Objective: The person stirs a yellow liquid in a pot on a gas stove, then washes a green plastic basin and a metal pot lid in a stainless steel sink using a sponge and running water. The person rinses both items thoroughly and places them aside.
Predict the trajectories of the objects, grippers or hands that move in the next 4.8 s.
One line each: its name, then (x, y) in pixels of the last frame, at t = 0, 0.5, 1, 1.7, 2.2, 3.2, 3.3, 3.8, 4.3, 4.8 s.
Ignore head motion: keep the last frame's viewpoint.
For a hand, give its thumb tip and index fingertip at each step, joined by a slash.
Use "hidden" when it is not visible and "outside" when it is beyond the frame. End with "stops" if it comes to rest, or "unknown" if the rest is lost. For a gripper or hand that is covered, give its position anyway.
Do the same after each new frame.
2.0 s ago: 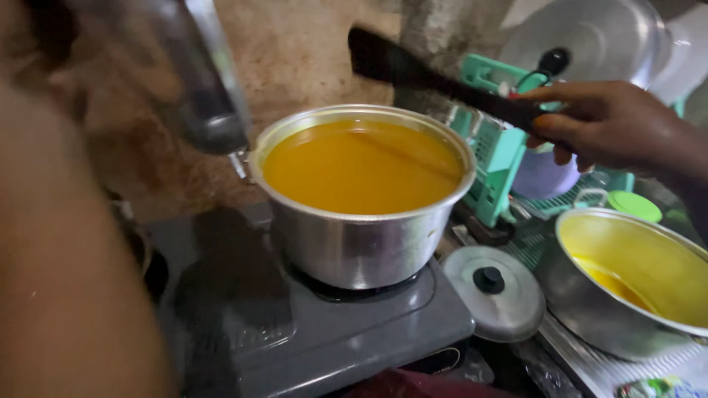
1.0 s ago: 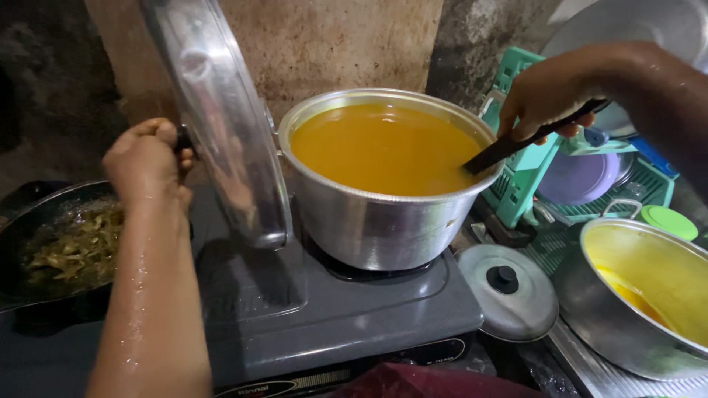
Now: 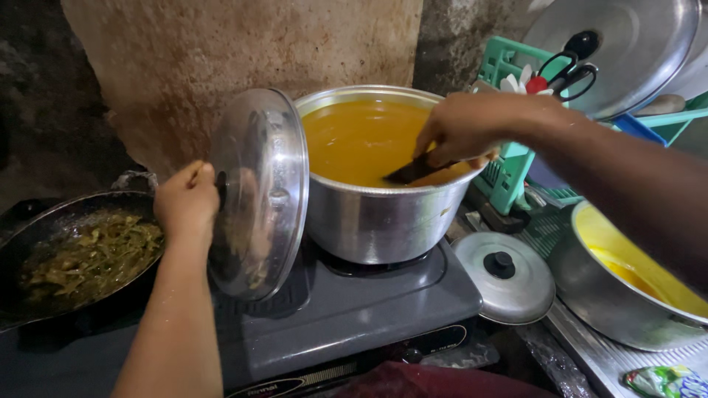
large aluminum pot lid with black knob: (257, 193) (236, 187) (233, 182) stops
black spatula: (426, 166) (437, 145) (502, 136) (417, 153) (492, 136) (424, 146) (440, 143) (503, 133) (412, 160) (468, 135)
left hand: (209, 163)/(203, 160) (323, 82)/(289, 50) (328, 88)/(296, 58) (325, 91)/(294, 64) (324, 94)/(296, 67) (325, 98)/(296, 72) (325, 100)/(296, 72) (321, 100)/(294, 75) (321, 103)/(292, 77) (320, 107)/(291, 81)
right hand: (436, 159)/(422, 155) (435, 144)/(459, 147) (497, 138)/(483, 141) (421, 151)/(422, 155) (485, 135)/(505, 140) (416, 150)/(442, 151) (449, 138)/(464, 147) (497, 137)/(484, 142) (410, 159)/(400, 158) (462, 132)/(484, 141)

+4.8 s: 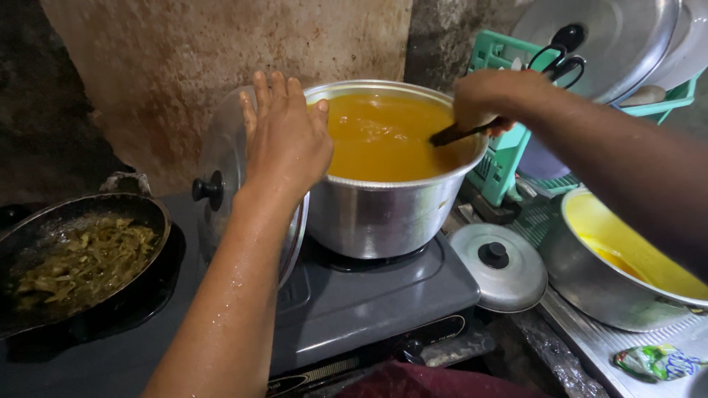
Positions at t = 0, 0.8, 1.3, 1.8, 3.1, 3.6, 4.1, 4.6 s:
black spatula: (465, 130) (433, 155) (430, 135) (497, 118) (485, 115) (429, 139) (439, 132) (504, 117)
left hand: (321, 105)/(289, 80) (320, 108)/(291, 82) (318, 110)/(288, 85) (317, 110)/(284, 85) (311, 116)/(278, 91) (312, 116)/(278, 91) stops
right hand: (458, 127)/(481, 135) (425, 157)/(414, 160) (416, 140)/(454, 141) (493, 120)/(490, 124) (481, 116)/(488, 119) (421, 143)/(414, 146) (430, 133)/(456, 137) (495, 121)/(491, 125)

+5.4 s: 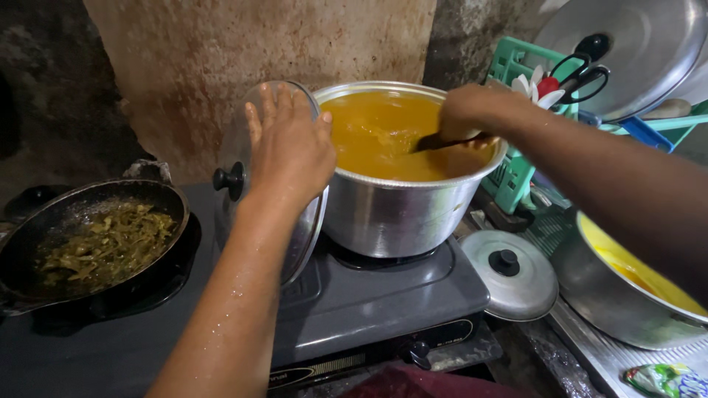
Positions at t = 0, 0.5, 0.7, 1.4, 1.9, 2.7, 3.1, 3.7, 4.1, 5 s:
large aluminum pot lid with black knob: (242, 177) (240, 178) (240, 177) (240, 179) (241, 175) (288, 192) (280, 186) (269, 184) (268, 185) (293, 106)
black spatula: (448, 140) (513, 127) (499, 133) (467, 138) (499, 130) (485, 137) (511, 136) (450, 123) (463, 115) (479, 125)
left hand: (326, 116)/(294, 90) (326, 114)/(293, 89) (325, 114)/(294, 88) (320, 117)/(288, 92) (322, 116)/(292, 90) (290, 121)/(258, 97) (262, 133)/(249, 134) (248, 176)/(237, 161) (232, 179)/(225, 161) (235, 59)/(227, 45)
right hand: (432, 141)/(466, 147) (508, 130)/(508, 134) (495, 137)/(486, 142) (446, 143)/(491, 146) (490, 135)/(481, 136) (470, 139)/(498, 145) (501, 139)/(491, 143) (509, 160)/(506, 140) (521, 174)/(525, 148) (533, 179)/(538, 154)

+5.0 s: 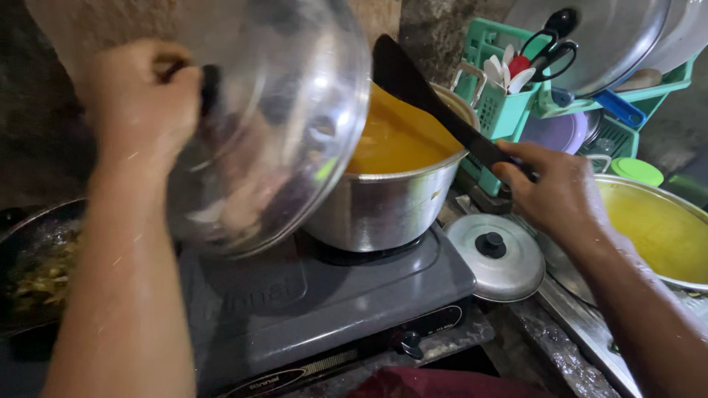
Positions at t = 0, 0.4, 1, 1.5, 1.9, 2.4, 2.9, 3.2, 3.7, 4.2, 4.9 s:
large aluminum pot lid with black knob: (260, 116) (347, 92) (377, 102) (386, 114) (383, 117) (376, 115) (376, 115) (376, 115) (376, 115) hidden hidden
black spatula: (451, 119) (523, 92) (540, 86) (540, 88) (524, 85) (431, 86) (432, 92) (432, 92) (432, 92) hidden hidden
left hand: (190, 77)/(182, 64) (334, 38)/(339, 25) (387, 46)/(383, 36) (395, 69)/(391, 66) (394, 76)/(393, 65) (396, 95)/(392, 82) (395, 133)/(395, 123) (538, 191)/(541, 162) outside outside outside
right hand: (500, 170)/(504, 144) (574, 129)/(549, 126) (595, 115)/(567, 111) (598, 119)/(570, 116) (567, 120)/(550, 114) (480, 120)/(485, 95) (487, 97)/(505, 63) (562, 180)/(619, 131) outside outside outside

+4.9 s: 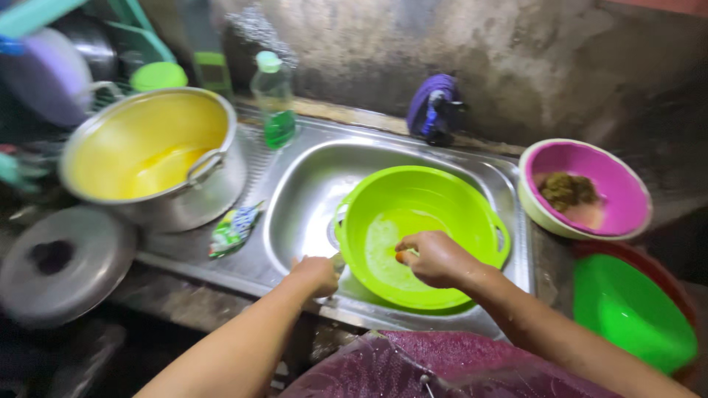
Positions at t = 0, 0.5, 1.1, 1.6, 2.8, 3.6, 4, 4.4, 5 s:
lime green plastic basin: (420, 234) (424, 228) (411, 219) (409, 222) (432, 195) (428, 203) (403, 214) (394, 194) (381, 204)
metal spoon: (336, 263) (336, 234) hidden hidden (324, 226) stops
left hand: (336, 280)/(330, 277) (323, 254)/(322, 252) (327, 226)/(329, 230) (351, 228)/(357, 234) (353, 197)/(360, 183) (355, 193)/(349, 156) (333, 198)/(340, 190) (336, 190)/(333, 160) (321, 203)/(319, 182)
right hand: (402, 259)/(401, 254) (389, 294)/(399, 282) (437, 252)/(424, 244) (414, 163)/(386, 166) (468, 112)/(480, 90) (501, 166)/(500, 144) (465, 182)/(463, 161) (407, 235)/(409, 236) (434, 237)/(430, 234)

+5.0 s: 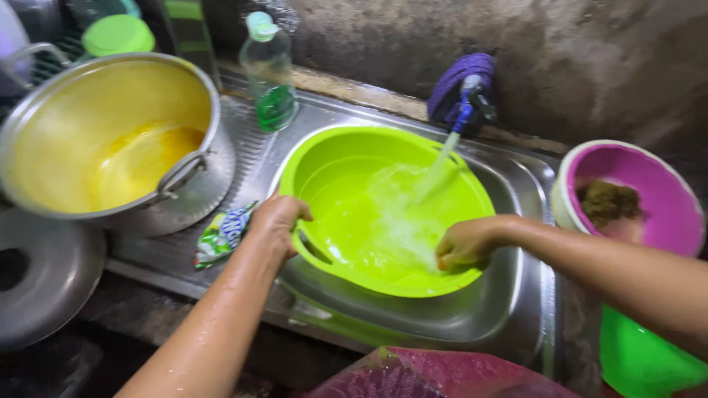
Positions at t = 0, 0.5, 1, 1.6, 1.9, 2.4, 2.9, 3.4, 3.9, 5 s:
lime green plastic basin: (387, 212) (390, 216) (407, 222) (408, 239) (410, 234) (418, 217) (421, 216) (421, 227) (423, 229) (428, 230)
black tap handle: (483, 106) (468, 95) (485, 104) (472, 110) stops
left hand: (314, 211)/(314, 185) (312, 229)/(309, 199) (322, 230)/(321, 206) (359, 170)/(360, 173) (442, 232)/(434, 201) (454, 199)/(437, 160) (371, 163)/(357, 144) (339, 258)/(327, 266) (314, 263)/(316, 263) (397, 148)/(386, 154)
right hand: (449, 255)/(444, 250) (469, 108)/(478, 93) (471, 133)/(479, 106) (457, 175)/(449, 185) (472, 194)/(461, 197) (502, 216)/(480, 217) (488, 182)/(474, 186) (492, 184)/(479, 191) (491, 183)/(479, 190) (426, 145)/(428, 155)

